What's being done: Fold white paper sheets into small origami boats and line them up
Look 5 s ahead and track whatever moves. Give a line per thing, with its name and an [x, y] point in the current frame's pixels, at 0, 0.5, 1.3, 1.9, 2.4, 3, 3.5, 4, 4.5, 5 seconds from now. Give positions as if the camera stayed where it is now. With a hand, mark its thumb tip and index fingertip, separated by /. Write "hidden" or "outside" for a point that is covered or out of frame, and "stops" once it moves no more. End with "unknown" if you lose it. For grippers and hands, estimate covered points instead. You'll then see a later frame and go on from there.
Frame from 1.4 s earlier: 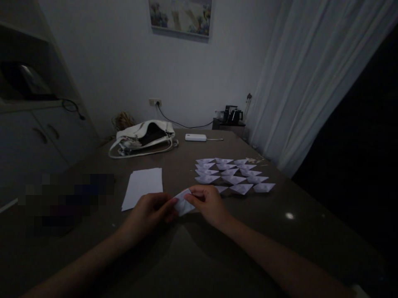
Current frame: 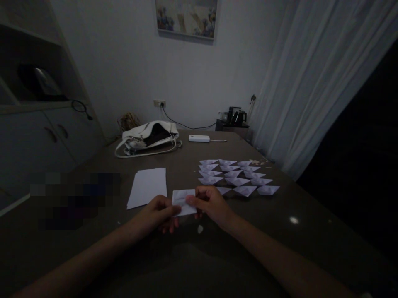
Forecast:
folded white paper boat: [183, 202] [180, 203] [179, 208] [178, 199] [186, 190] [184, 192] [183, 192] [185, 200] [185, 200] [186, 206]
left hand: [186, 205]/[178, 226] [188, 212]/[182, 224] [179, 194]/[174, 214] [175, 189]/[173, 209] [178, 195]/[180, 192] [181, 204]/[180, 194] [179, 203]/[177, 203] [181, 205]/[182, 197] [181, 201]/[183, 194] [182, 202]/[185, 202]
right hand: [185, 197]/[192, 204] [182, 204]/[189, 207] [181, 206]/[186, 211] [183, 203]/[190, 213] [193, 186]/[187, 190] [192, 198]/[186, 187] [189, 204]/[184, 192] [189, 200]/[189, 198] [187, 199]/[188, 199] [186, 203]/[187, 201]

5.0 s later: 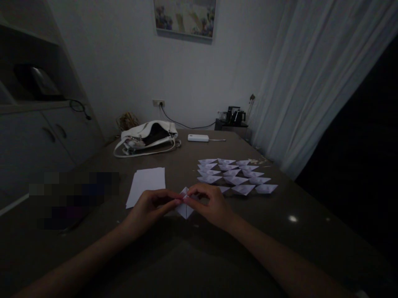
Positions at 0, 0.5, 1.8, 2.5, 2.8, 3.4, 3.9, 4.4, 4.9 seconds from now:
folded white paper boat: [185, 204] [184, 215] [187, 217] [187, 216] [186, 216] [186, 216] [184, 213] [183, 210] [186, 207]
left hand: [181, 201]/[184, 201] [177, 213]/[176, 216] [182, 215]/[177, 219] [183, 209]/[181, 210] [183, 209]/[184, 207] [186, 210]/[184, 206] [185, 203]/[182, 202] [184, 199]/[184, 197] [185, 201]/[187, 197]
right hand: [185, 201]/[186, 200] [190, 218]/[190, 216] [189, 213]/[190, 214] [189, 209]/[190, 208] [190, 209]/[190, 207] [187, 214]/[190, 206] [183, 205]/[187, 200] [182, 202]/[186, 201] [187, 196]/[192, 199]

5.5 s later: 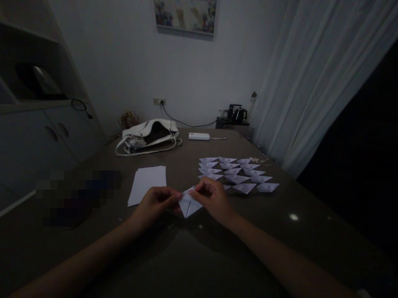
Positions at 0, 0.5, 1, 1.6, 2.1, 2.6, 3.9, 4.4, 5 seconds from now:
folded white paper boat: [190, 203] [187, 210] [183, 202] [181, 201] [181, 202] [186, 196] [186, 190] [185, 194] [186, 197]
left hand: [185, 195]/[181, 205] [189, 203]/[182, 213] [186, 198]/[181, 206] [188, 197]/[186, 204] [187, 196]/[184, 206] [183, 193]/[180, 192] [177, 194]/[181, 186] [184, 202]/[188, 191] [189, 201]/[191, 200]
right hand: [190, 192]/[197, 194] [185, 199]/[189, 189] [183, 198]/[187, 204] [187, 193]/[190, 201] [185, 195]/[188, 204] [191, 188]/[188, 185] [190, 194]/[188, 184] [187, 196]/[185, 189] [190, 189]/[186, 190]

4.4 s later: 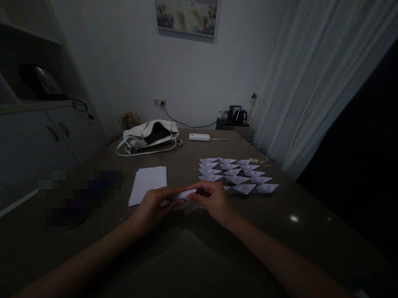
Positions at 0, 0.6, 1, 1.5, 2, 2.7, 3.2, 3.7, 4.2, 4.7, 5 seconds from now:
folded white paper boat: [185, 195] [186, 197] [187, 204] [187, 205] [189, 200] [191, 198] [191, 200] [187, 205] [183, 196] [181, 206] [184, 198]
left hand: [184, 202]/[188, 191] [189, 201]/[191, 200] [192, 203]/[191, 210] [192, 203]/[188, 213] [188, 197]/[188, 209] [187, 196]/[186, 212] [186, 200]/[183, 217] [190, 203]/[185, 220] [185, 194]/[180, 214] [188, 201]/[183, 214] [186, 198]/[179, 216]
right hand: [187, 196]/[186, 190] [190, 189]/[186, 190] [189, 191]/[186, 195] [189, 190]/[191, 198] [189, 192]/[191, 198] [193, 188]/[195, 195] [191, 191]/[193, 198] [189, 189]/[194, 206] [182, 204]/[184, 212] [180, 214]/[187, 220] [183, 205]/[185, 215]

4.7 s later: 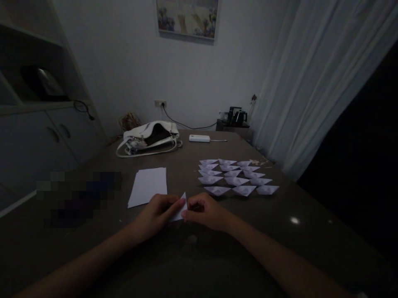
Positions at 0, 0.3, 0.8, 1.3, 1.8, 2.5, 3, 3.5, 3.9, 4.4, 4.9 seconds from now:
folded white paper boat: [181, 208] [184, 200] [188, 192] [183, 200] [185, 201] [185, 201] [184, 202] [185, 202] [179, 197] [180, 197] [182, 206]
left hand: [188, 203]/[182, 216] [186, 200]/[179, 218] [183, 199]/[175, 218] [185, 200]/[189, 200] [189, 206]/[193, 193] [188, 204]/[193, 194] [183, 199]/[190, 191] [184, 201]/[191, 199] [186, 201]/[185, 193] [185, 200]/[188, 200] [183, 198]/[181, 207]
right hand: [180, 216]/[186, 222] [183, 207]/[185, 217] [187, 199]/[192, 209] [186, 204]/[187, 208] [185, 201]/[188, 196] [184, 201]/[185, 197] [186, 201]/[183, 192] [189, 199]/[187, 195] [184, 205]/[186, 196] [181, 207]/[181, 213] [181, 213]/[187, 219]

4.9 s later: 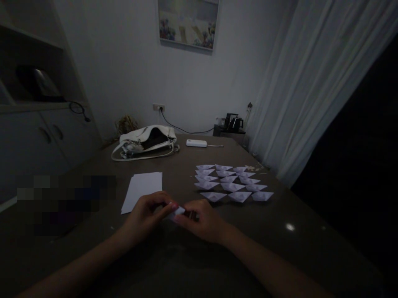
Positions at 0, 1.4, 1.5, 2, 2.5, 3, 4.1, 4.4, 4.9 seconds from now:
folded white paper boat: [177, 212] [181, 214] [182, 217] [181, 211] [180, 195] [180, 196] [180, 201] [181, 202] [177, 202]
left hand: [179, 204]/[177, 213] [181, 207]/[179, 212] [181, 209]/[179, 214] [177, 204]/[176, 206] [168, 190]/[168, 192] [168, 190]/[168, 190] [179, 204]/[181, 207] [181, 204]/[179, 211] [181, 207]/[177, 215]
right hand: [176, 219]/[182, 226] [183, 208]/[185, 215] [183, 210]/[182, 212] [186, 202]/[186, 204] [194, 191]/[195, 192] [194, 191]/[195, 193] [192, 193]/[193, 195] [181, 206]/[184, 208] [183, 199]/[187, 206]

